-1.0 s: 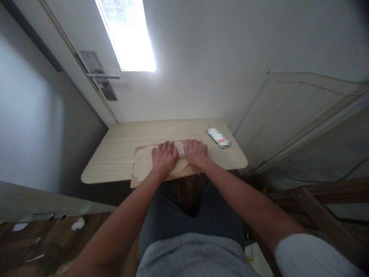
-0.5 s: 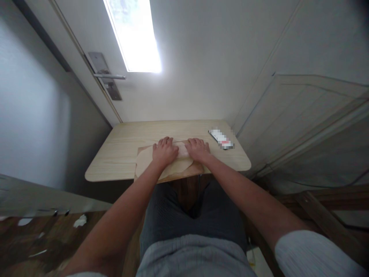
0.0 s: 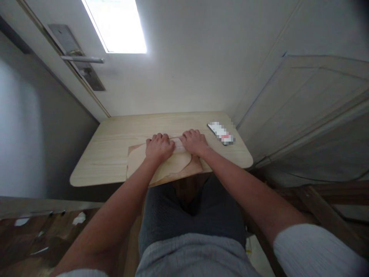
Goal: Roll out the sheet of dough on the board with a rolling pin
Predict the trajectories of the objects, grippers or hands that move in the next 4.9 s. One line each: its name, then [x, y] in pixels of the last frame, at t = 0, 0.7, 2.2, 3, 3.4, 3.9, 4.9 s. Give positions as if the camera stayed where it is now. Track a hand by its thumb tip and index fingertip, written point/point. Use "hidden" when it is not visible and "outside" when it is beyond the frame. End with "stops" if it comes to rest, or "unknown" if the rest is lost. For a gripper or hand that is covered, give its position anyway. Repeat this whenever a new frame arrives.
left hand: [171, 141]/[168, 140] [169, 133]/[166, 138] [170, 140]/[167, 140] [168, 137]/[166, 140] [170, 136]/[167, 138] [169, 130]/[166, 136] [168, 130]/[166, 135]
right hand: [181, 137]/[184, 137] [178, 128]/[185, 133] [182, 134]/[186, 137] [182, 135]/[185, 136] [182, 131]/[185, 132] [177, 127]/[185, 132] [175, 124]/[184, 131]

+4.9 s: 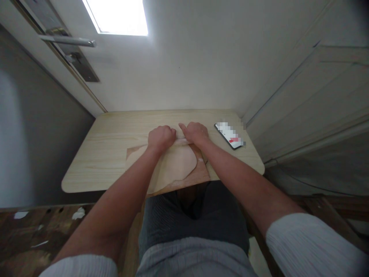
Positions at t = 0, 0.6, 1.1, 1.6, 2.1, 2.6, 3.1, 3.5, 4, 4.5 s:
wooden rolling pin: [180, 142] [182, 144] [183, 151] [186, 163] [188, 178] [181, 162] [181, 144] [178, 144] [179, 142] [179, 139]
wooden cutting board: [168, 166] [168, 166] [168, 166] [168, 166] [168, 166] [164, 160] [164, 156] [163, 154] stops
sheet of dough: [163, 165] [163, 165] [163, 165] [163, 165] [163, 165] [162, 156] [161, 153] stops
left hand: [172, 130]/[168, 135] [175, 140]/[171, 137] [179, 151]/[177, 141] [183, 168]/[178, 153] [182, 186]/[180, 170] [175, 169]/[171, 159] [175, 150]/[171, 144] [172, 150]/[169, 144] [174, 144]/[170, 139] [174, 132]/[171, 125]
right hand: [180, 124]/[189, 131] [187, 133]/[190, 133] [189, 144]/[192, 137] [191, 159]/[196, 146] [197, 175]/[200, 162] [193, 156]/[194, 154] [192, 138]/[192, 142] [188, 132]/[190, 137] [188, 132]/[191, 136] [184, 131]/[188, 125]

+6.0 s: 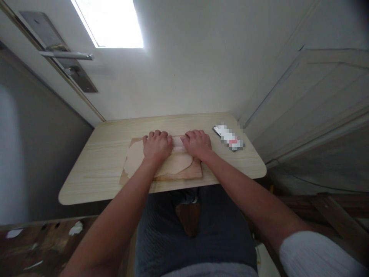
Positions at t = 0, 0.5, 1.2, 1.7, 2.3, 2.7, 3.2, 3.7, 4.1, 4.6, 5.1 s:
wooden rolling pin: [177, 145] [175, 140] [174, 139] [174, 138] [175, 140] [176, 140] [178, 146] [179, 153] [181, 159] [179, 153] [176, 143]
left hand: [170, 138]/[167, 138] [166, 130]/[163, 133] [164, 121]/[161, 126] [167, 126]/[164, 129] [167, 132]/[166, 130] [168, 136]/[167, 133] [171, 142]/[169, 138] [173, 151]/[171, 144] [172, 163]/[171, 152] [171, 152]/[170, 144] [168, 138]/[167, 131]
right hand: [183, 137]/[187, 138] [183, 131]/[186, 133] [180, 124]/[185, 127] [180, 124]/[185, 125] [182, 131]/[185, 125] [183, 135]/[186, 128] [184, 142]/[186, 135] [187, 154]/[189, 141] [188, 168]/[192, 152] [187, 153]/[189, 142] [183, 138]/[184, 132]

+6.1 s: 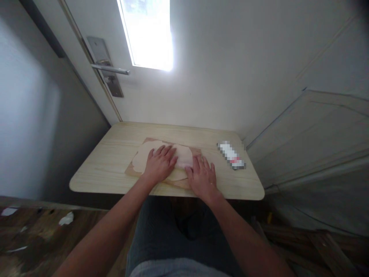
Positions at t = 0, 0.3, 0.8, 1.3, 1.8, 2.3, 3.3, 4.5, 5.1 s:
wooden rolling pin: [182, 164] [179, 172] [182, 168] [183, 156] [182, 159] [177, 177] [178, 171] [192, 160] [188, 158]
left hand: [176, 157]/[176, 149] [171, 176]/[173, 163] [174, 165]/[174, 154] [178, 148]/[177, 141] [177, 152]/[177, 145] [169, 184]/[171, 168] [173, 174]/[174, 161] [163, 203]/[163, 185] [167, 201]/[172, 190]
right hand: [188, 166]/[193, 156] [184, 188]/[191, 170] [185, 175]/[192, 161] [187, 153]/[192, 145] [187, 158]/[192, 149] [179, 201]/[189, 179] [179, 191]/[190, 171] [202, 173]/[205, 169] [199, 172]/[201, 167]

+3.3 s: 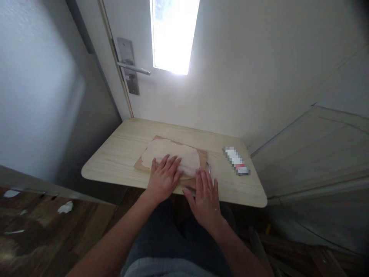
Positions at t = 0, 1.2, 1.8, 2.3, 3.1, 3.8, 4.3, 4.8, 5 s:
wooden rolling pin: [186, 170] [199, 161] [195, 159] [185, 166] [200, 164] [198, 159] [194, 157] [197, 155] [197, 153]
wooden cutting board: [173, 159] [170, 163] [170, 164] [178, 169] [201, 181] stops
sheet of dough: [171, 157] [168, 163] [169, 165] [177, 171] [200, 184] stops
left hand: [181, 172]/[182, 160] [168, 199]/[171, 181] [173, 198]/[178, 187] [175, 205]/[186, 198] [193, 159]/[191, 150] [196, 151]/[194, 145] [191, 149]/[188, 145] [196, 152]/[193, 145] [196, 150]/[193, 145]
right hand: [186, 189]/[197, 171] [209, 174]/[211, 171] [206, 172]/[207, 169] [199, 177]/[200, 173] [212, 159]/[215, 153] [207, 152]/[211, 148] [201, 148]/[204, 146] stops

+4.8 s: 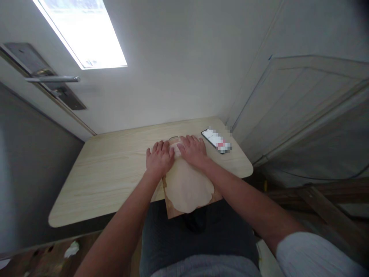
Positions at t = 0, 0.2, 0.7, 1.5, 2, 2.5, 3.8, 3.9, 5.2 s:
wooden rolling pin: [176, 151] [176, 149] [175, 146] [174, 145] [174, 144] [177, 143] stops
left hand: [173, 149]/[169, 142] [172, 147]/[170, 142] [171, 143]/[168, 142] [168, 140]/[166, 141] [170, 136]/[167, 141] [173, 139]/[169, 142] [170, 134]/[169, 138] stops
right hand: [180, 144]/[182, 137] [179, 142]/[181, 137] [178, 139]/[182, 139] [175, 135]/[182, 134] [174, 132]/[183, 134] [181, 135]/[185, 137] [178, 130]/[184, 135] [177, 129]/[185, 134] [182, 131]/[185, 135]

